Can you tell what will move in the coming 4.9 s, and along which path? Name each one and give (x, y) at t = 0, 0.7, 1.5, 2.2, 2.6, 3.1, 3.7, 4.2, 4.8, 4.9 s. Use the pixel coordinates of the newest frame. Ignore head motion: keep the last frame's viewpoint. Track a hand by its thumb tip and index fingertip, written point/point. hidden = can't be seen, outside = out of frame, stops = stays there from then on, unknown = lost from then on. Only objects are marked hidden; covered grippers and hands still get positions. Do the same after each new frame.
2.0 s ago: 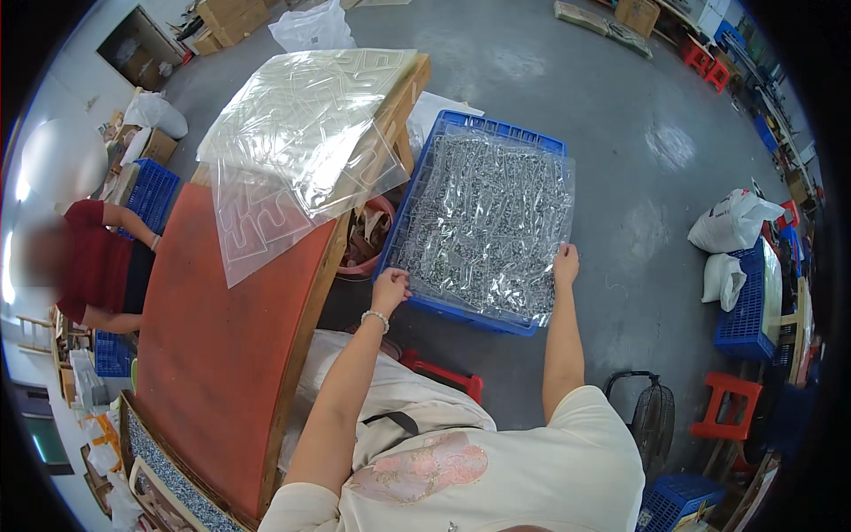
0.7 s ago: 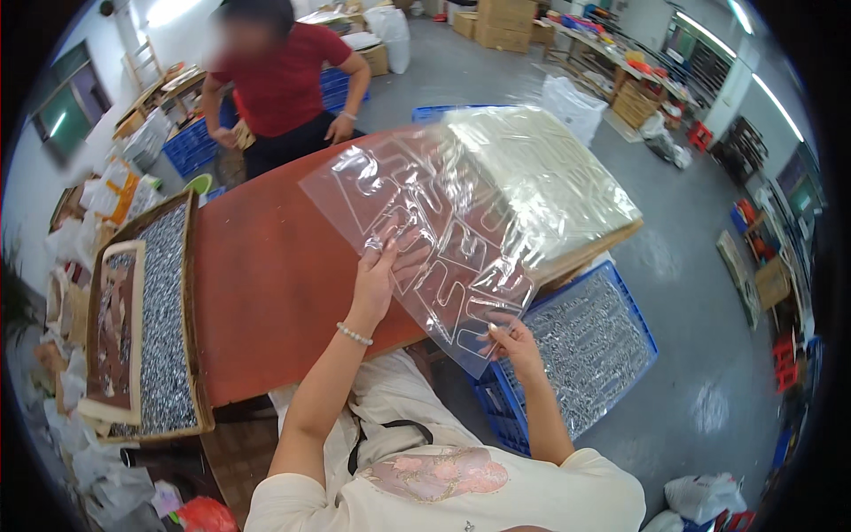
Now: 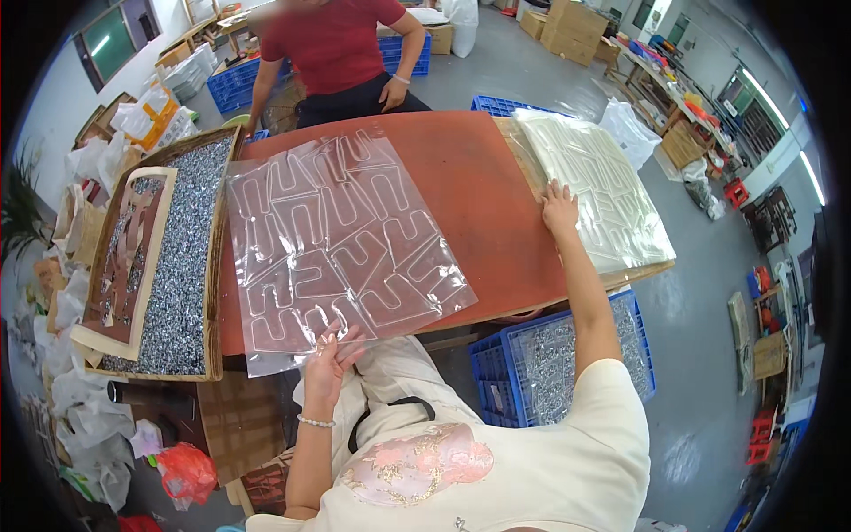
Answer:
left hand: (329, 335)/(337, 321) (325, 347)/(346, 347) (403, 325)/(406, 287) (327, 345)/(304, 299) (326, 350)/(304, 306) (335, 352)/(305, 309) (331, 356)/(306, 309) (332, 352)/(304, 306) (344, 366)/(307, 313) (345, 366)/(307, 314)
right hand: (542, 199)/(548, 182) (559, 206)/(549, 183) (479, 233)/(495, 221) (451, 203)/(463, 201) (377, 184)/(382, 176) (381, 189)/(381, 182) (382, 191)/(381, 184) (382, 165)/(387, 148) (353, 132)/(350, 114) (352, 133)/(347, 117)

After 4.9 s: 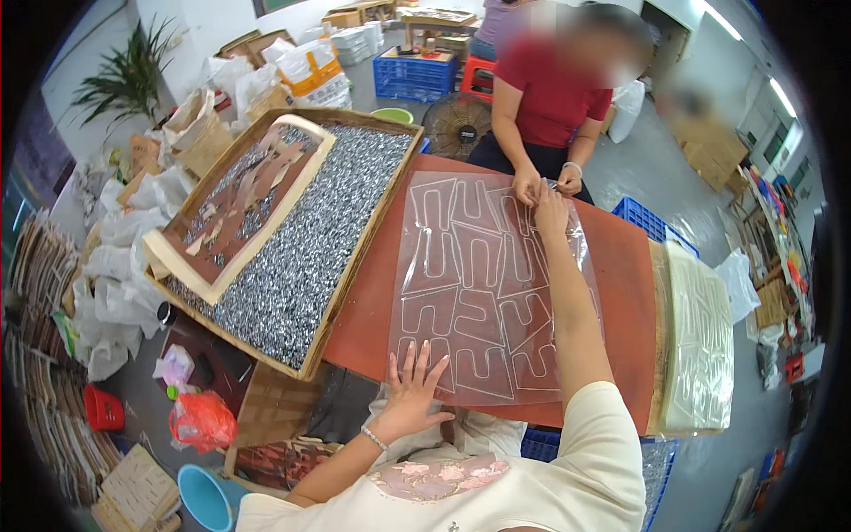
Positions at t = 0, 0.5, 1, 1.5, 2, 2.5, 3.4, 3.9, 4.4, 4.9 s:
clear plastic sheet with U-shaped outlines: (489, 286) (489, 286) (500, 282) (510, 309) (495, 300) (496, 343) (515, 321) (519, 322) (522, 311) (507, 298)
plain transparent backing film: hidden hidden hidden (521, 264) (526, 268) (524, 313) (528, 292) (537, 294) (530, 285) (507, 292)
left hand: (451, 415)/(446, 356) (452, 420)/(449, 361) (451, 416)/(453, 354) (538, 275)/(555, 262) (505, 227)/(501, 225) (504, 294)/(509, 277) (476, 247)/(478, 236) (519, 227)/(539, 221) (496, 185)/(498, 187) (461, 218)/(456, 210)
right hand: (541, 199)/(543, 183) (553, 202)/(553, 192) (542, 236)/(539, 226) (532, 265)/(540, 249) (525, 266)/(529, 256) (535, 338)/(536, 324) (559, 339)/(558, 328) (547, 350)/(553, 336) (548, 348)/(555, 333) (562, 331)/(557, 327)

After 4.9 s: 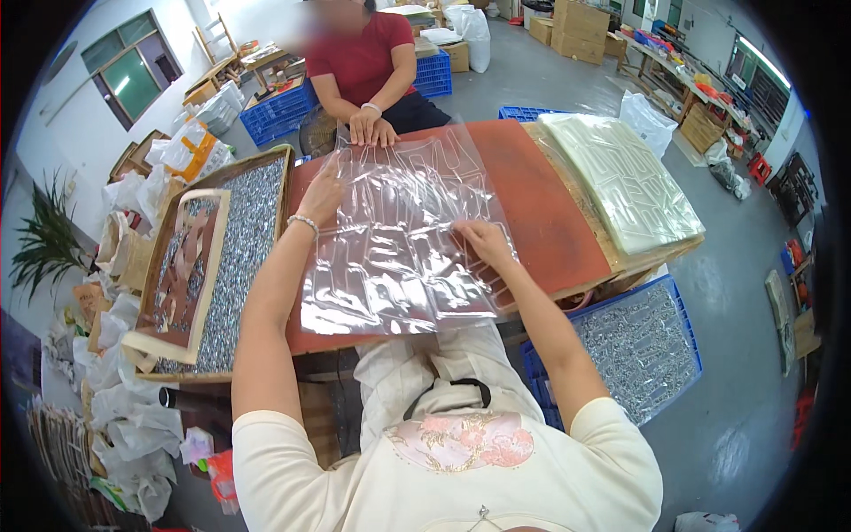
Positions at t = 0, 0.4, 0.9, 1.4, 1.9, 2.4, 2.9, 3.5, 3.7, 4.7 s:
clear plastic sheet with U-shaped outlines: (402, 233) (411, 251) (416, 258) (401, 260) (411, 262) (413, 231) (440, 204) stops
plain transparent backing film: (402, 229) (410, 260) (414, 272) (396, 262) (405, 267) (416, 241) (448, 343) (478, 261) (460, 256) (521, 281)
left hand: (336, 198)/(330, 195) (326, 287)/(324, 285) (327, 320)/(320, 321) (294, 259)/(293, 249) (300, 261)/(298, 257) (341, 272)/(342, 262) (356, 425)/(361, 416) (435, 317)/(453, 291) (400, 263)/(395, 219) (392, 260)/(367, 214)
right hand: (463, 230)/(461, 231) (497, 256)/(487, 263) (532, 268)/(514, 277) (524, 244)/(504, 259) (519, 227)/(506, 245) (498, 199)/(491, 223) (624, 356)/(582, 364) (456, 319)/(459, 262) (478, 302)/(468, 276) (710, 356)/(697, 337)

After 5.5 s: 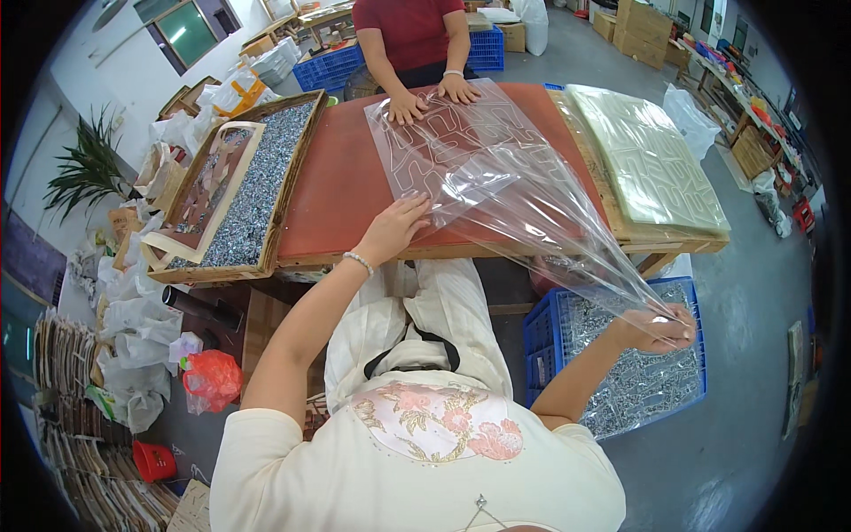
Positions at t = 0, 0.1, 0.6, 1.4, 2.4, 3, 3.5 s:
plain transparent backing film: (552, 219) (552, 219) (561, 253) (653, 388) (664, 95) (624, 160) (641, 173)
left hand: (428, 228)/(427, 200) (420, 224)/(422, 205) (478, 289)/(474, 284) (602, 276)/(609, 267) (574, 43)/(565, 17) (536, 101)/(528, 98) (207, 200)/(202, 197)
right hand: (694, 330)/(677, 315) (690, 331)/(676, 315) (697, 339)/(689, 325) (747, 473)/(754, 467) (778, 148)/(765, 135) (694, 244)/(698, 246) (708, 253)/(706, 251)

